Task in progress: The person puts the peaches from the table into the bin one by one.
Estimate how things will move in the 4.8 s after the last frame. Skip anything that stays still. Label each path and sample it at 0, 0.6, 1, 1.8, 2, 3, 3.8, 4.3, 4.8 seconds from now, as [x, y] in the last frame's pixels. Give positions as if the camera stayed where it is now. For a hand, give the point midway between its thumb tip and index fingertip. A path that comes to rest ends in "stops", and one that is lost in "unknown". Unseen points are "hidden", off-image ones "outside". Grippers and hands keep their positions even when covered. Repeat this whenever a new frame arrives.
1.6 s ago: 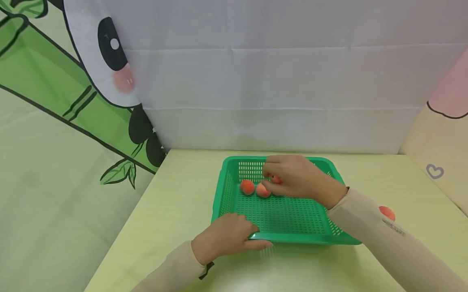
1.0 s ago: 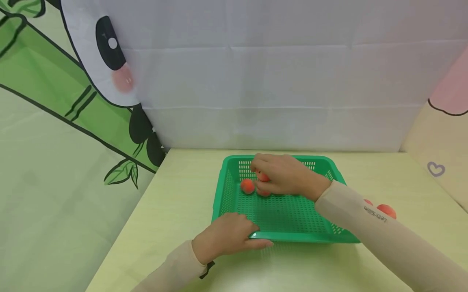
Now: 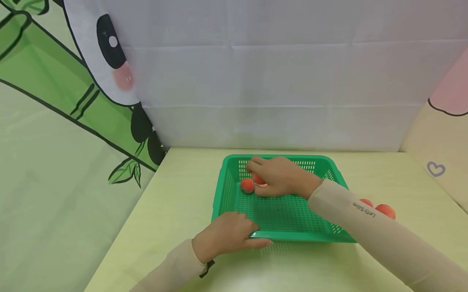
red-orange peach: [259, 178] [253, 184] [255, 186] [255, 186] [255, 187] [252, 191] [249, 195] stops
left hand: [249, 240] [252, 238] [256, 234] [259, 231] [259, 231] [259, 230] [255, 234] stops
right hand: [249, 180] [243, 183] [247, 190] [246, 192] [246, 193] [242, 196] [240, 201] stops

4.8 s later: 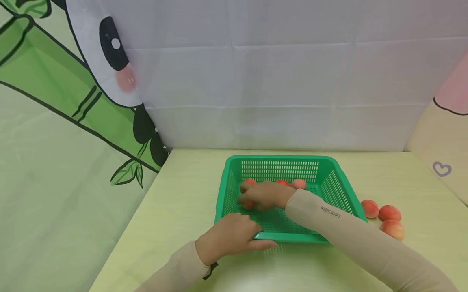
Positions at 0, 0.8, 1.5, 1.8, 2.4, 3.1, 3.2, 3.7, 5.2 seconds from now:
right hand: [240, 206] [253, 175] [325, 141] [353, 136] [368, 159] [364, 191] [363, 194] [353, 197] [351, 210]

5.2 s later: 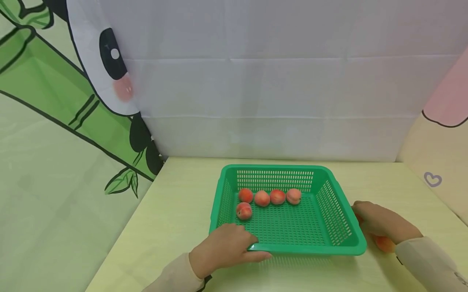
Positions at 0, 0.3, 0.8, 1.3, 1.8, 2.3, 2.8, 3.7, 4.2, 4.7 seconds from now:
red-orange peach: [361, 219] hidden hidden hidden hidden [361, 202] [345, 206] [334, 193] [325, 185] [311, 179]
right hand: [345, 223] [344, 215] [356, 212] [360, 207] [357, 206] [341, 207] [329, 210] [319, 200] [310, 192] [299, 187]

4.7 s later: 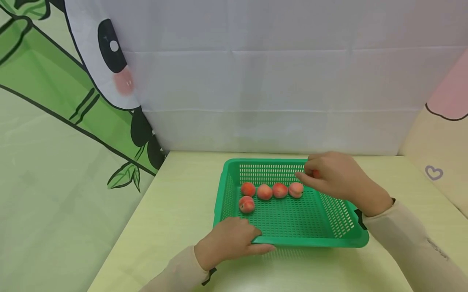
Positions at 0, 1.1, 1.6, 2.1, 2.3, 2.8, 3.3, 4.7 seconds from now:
red-orange peach: [316, 174] [296, 173] [290, 170] [287, 165] [287, 165] [282, 168] [280, 172] [272, 184]
right hand: [302, 181] [280, 178] [274, 173] [274, 169] [273, 166] [267, 168] [264, 174] [259, 188]

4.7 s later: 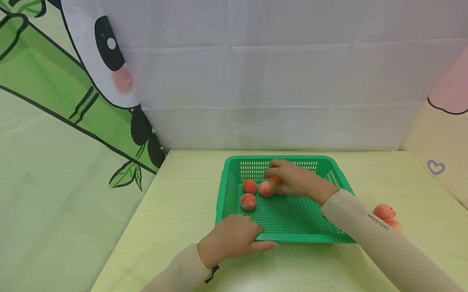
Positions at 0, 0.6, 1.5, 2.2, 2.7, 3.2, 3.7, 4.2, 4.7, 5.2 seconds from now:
red-orange peach: [274, 180] [271, 183] [267, 193] [266, 199] [266, 200] [267, 201] stops
right hand: [261, 185] [261, 185] [257, 196] [258, 200] [258, 202] [259, 202] [258, 202] [257, 201] [271, 182] [303, 160]

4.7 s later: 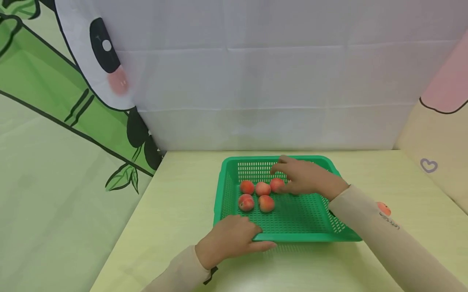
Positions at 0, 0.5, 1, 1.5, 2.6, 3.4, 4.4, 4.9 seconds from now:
right hand: [268, 183] [300, 160] [348, 154] [369, 171] [373, 211] [366, 222] [360, 226] [360, 224]

